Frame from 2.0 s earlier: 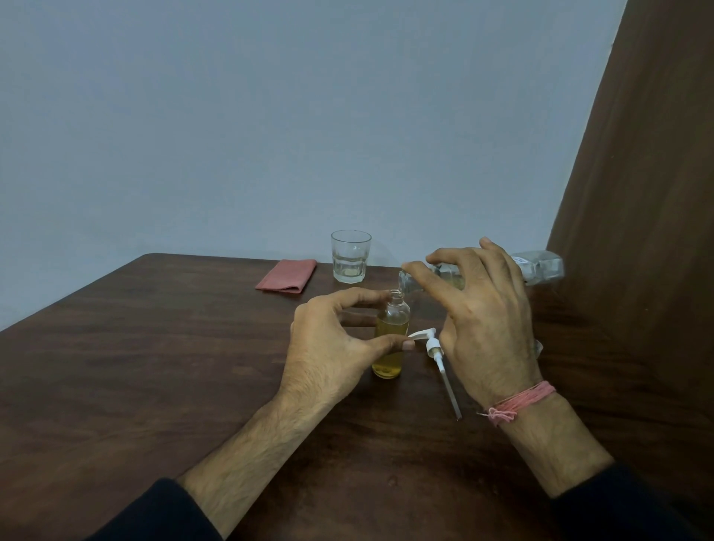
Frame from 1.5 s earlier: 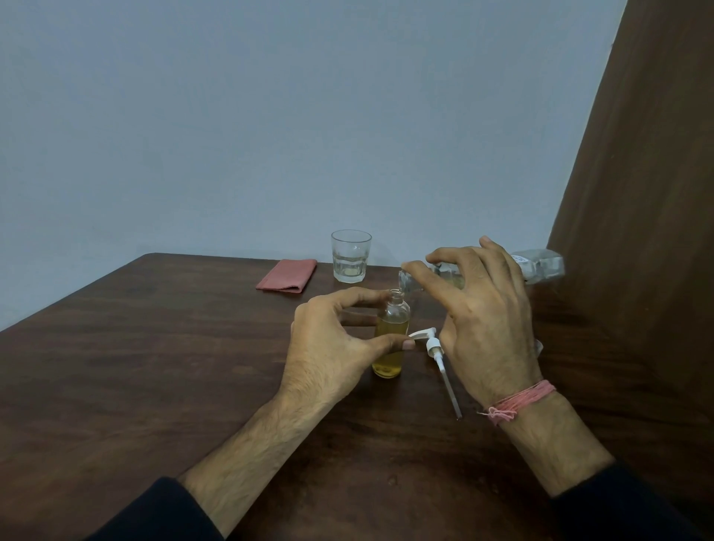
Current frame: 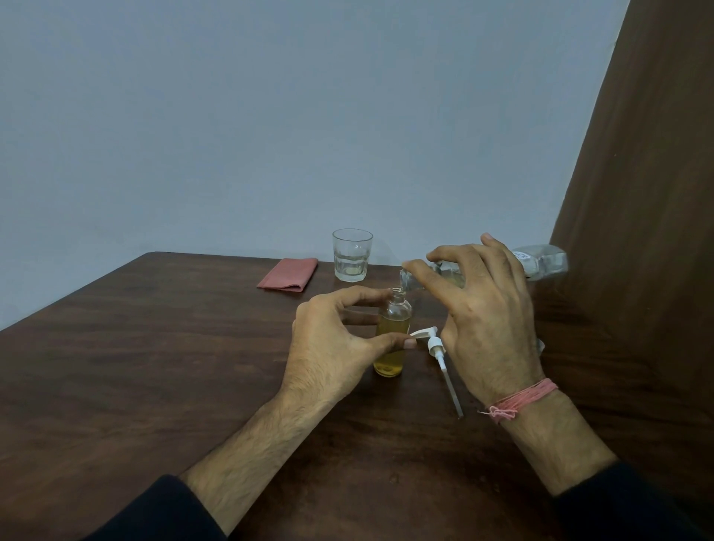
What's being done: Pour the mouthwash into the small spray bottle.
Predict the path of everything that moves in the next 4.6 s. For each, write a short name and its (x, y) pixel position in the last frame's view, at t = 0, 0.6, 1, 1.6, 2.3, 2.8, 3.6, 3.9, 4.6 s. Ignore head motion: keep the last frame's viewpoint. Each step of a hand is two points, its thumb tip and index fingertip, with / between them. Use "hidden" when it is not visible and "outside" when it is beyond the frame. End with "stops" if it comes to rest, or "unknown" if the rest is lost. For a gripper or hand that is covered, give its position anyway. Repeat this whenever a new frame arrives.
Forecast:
Listerine mouthwash bottle: (491, 268) (491, 267) (491, 268) (491, 266) (491, 265) (492, 265) (465, 299) (477, 306) (478, 308)
left hand: (418, 341)/(393, 295) (418, 341)/(392, 294) (417, 341)/(393, 295) (418, 342)/(393, 294) (418, 342)/(393, 294) (418, 341)/(394, 296) (420, 341)/(384, 281) (417, 341)/(388, 298) (413, 340)/(388, 305)
right hand: (467, 307)/(428, 259) (467, 308)/(426, 258) (467, 307)/(426, 258) (468, 304)/(425, 257) (468, 302)/(426, 257) (467, 303)/(423, 257) (445, 301)/(450, 250) (464, 291)/(479, 245) (473, 295)/(484, 243)

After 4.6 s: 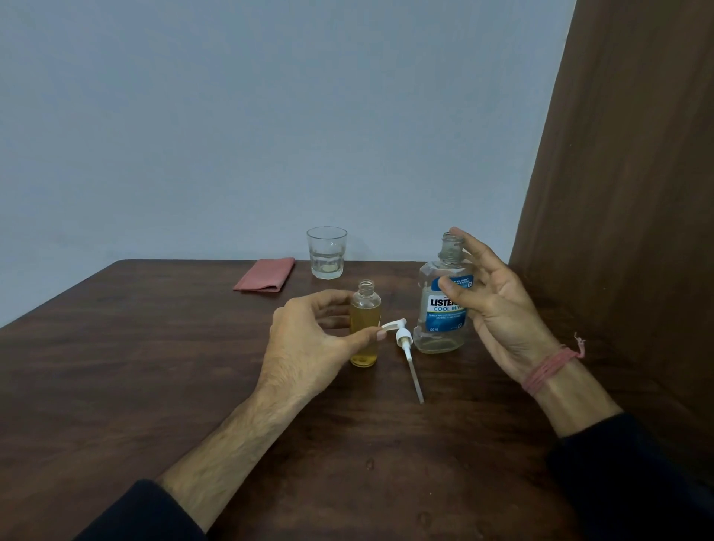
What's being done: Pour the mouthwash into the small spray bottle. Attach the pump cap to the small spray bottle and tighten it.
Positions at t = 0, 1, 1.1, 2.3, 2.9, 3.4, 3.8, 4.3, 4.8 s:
small clear spray bottle: (365, 326) (362, 324) (357, 321) (343, 318) (357, 318) (363, 321) (377, 332) (374, 337) (376, 341)
white pump cap with tube: (405, 339) (404, 328) (400, 336) (395, 315) (414, 257) (414, 252) (392, 275) (378, 287) (379, 284)
left hand: (386, 333)/(361, 301) (375, 330)/(361, 299) (370, 330)/(357, 298) (363, 317)/(339, 288) (374, 329)/(357, 293) (380, 333)/(365, 294) (394, 340)/(376, 295) (388, 337)/(374, 300) (393, 338)/(379, 305)
right hand: (440, 286)/(449, 236) (373, 314)/(396, 334) (367, 325)/(388, 342) (381, 321)/(390, 302) (398, 274)/(452, 233) (402, 270)/(441, 228) (381, 287)/(404, 248) (374, 303)/(385, 257) (379, 296)/(384, 273)

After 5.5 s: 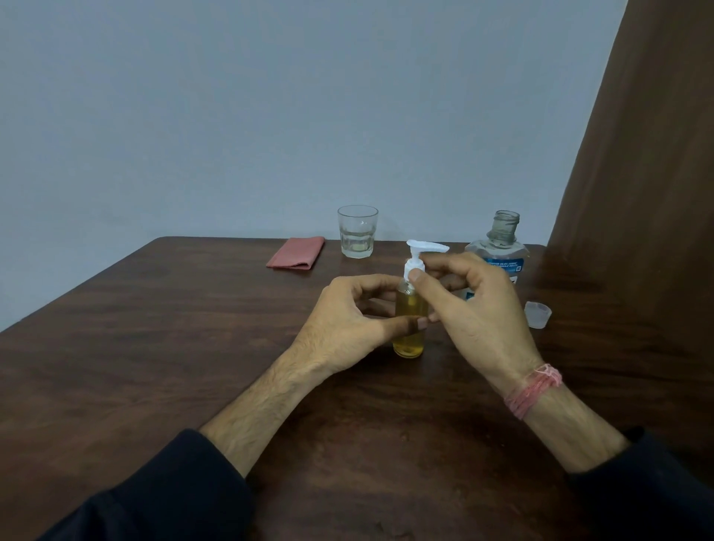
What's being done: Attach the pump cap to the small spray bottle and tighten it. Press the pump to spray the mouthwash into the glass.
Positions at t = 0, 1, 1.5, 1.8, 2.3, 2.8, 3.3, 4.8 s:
small clear spray bottle: (411, 319) (411, 324) (415, 326) (409, 317) (403, 315) (396, 324) (405, 323) (408, 325)
white pump cap with tube: (415, 264) (416, 267) (419, 271) (414, 266) (404, 268) (400, 277) (398, 285) (397, 296)
clear drinking glass: (358, 231) (358, 231) (358, 231) (358, 231) (360, 229) (350, 272) (337, 293) (349, 303)
left hand: (423, 320)/(417, 291) (424, 328)/(414, 299) (419, 335)/(415, 297) (364, 298)/(370, 271) (383, 232)/(341, 220) (367, 294)/(348, 258) (354, 333)/(334, 261) (359, 341)/(351, 271)
right hand: (414, 270)/(419, 262) (407, 272)/(413, 258) (403, 281)/(432, 216) (400, 279)/(426, 229) (382, 319)/(422, 224) (390, 313)/(415, 237) (386, 327)/(387, 257) (387, 326)/(373, 263)

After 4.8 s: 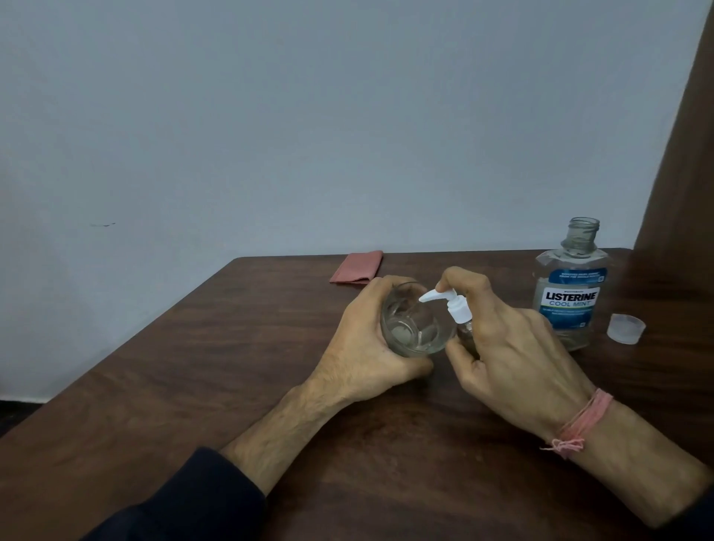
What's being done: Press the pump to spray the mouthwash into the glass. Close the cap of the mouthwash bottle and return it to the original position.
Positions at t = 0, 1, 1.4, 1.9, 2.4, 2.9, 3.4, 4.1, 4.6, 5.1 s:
small clear spray bottle: (471, 338) (488, 340) (481, 333) (481, 333) (481, 333) (481, 333) (476, 300) (482, 247) (487, 237) (487, 237)
white pump cap with tube: (459, 308) (491, 290) (482, 285) (482, 285) (482, 285) (482, 285) (479, 256) (485, 210) (490, 203) (490, 203)
clear drinking glass: (415, 319) (413, 330) (416, 331) (412, 277) (417, 240) stops
left hand: (425, 355)/(414, 286) (458, 355)/(406, 282) (406, 335)/(410, 311) (406, 267)/(413, 262) (410, 238)/(416, 228) (447, 298)/(459, 266) (496, 297)/(477, 273) (495, 246)/(476, 231) (484, 255)/(491, 245) (580, 310)/(554, 263)
right hand: (454, 341)/(439, 279) (456, 310)/(494, 262) (503, 326)/(504, 260) (482, 281)/(481, 226) (476, 273)/(476, 217) (474, 276)/(479, 221) (485, 219)/(483, 222) (519, 205)/(488, 188) (564, 256)/(538, 246) (619, 355)/(599, 327)

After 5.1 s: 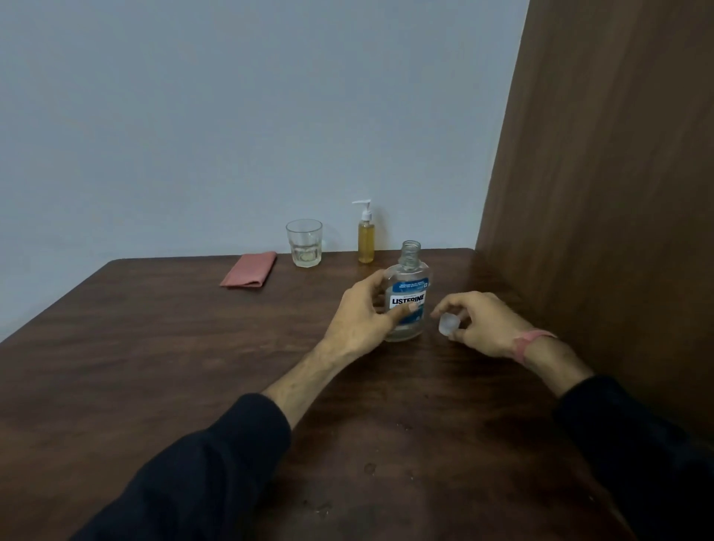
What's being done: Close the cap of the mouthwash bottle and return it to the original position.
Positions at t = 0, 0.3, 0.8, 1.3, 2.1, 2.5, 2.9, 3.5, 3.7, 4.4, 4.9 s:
Listerine mouthwash bottle: (407, 294) (364, 298) (358, 305) (377, 314) (380, 316) (375, 314) (373, 313) (378, 315) (380, 315) (381, 313) (387, 303)
translucent mouthwash cap: (450, 325) (405, 308) (398, 273) (403, 254) (394, 269) (384, 264) (382, 264) (385, 268) (387, 267) (386, 265) (390, 254)
left hand: (414, 309)/(401, 271) (371, 309)/(360, 274) (364, 316)/(348, 294) (378, 326)/(364, 306) (383, 325)/(372, 301) (380, 325)/(366, 303) (379, 324)/(367, 299) (382, 326)/(372, 302) (386, 326)/(371, 306) (385, 330)/(373, 303) (384, 336)/(369, 311)
right hand: (444, 338)/(432, 318) (395, 312)/(405, 299) (397, 278)/(402, 267) (407, 263)/(402, 243) (382, 285)/(396, 251) (395, 274)/(387, 260) (390, 273)/(380, 256) (383, 282)/(380, 261) (379, 285)/(384, 260) (386, 283)/(389, 260) (385, 347)/(384, 314)

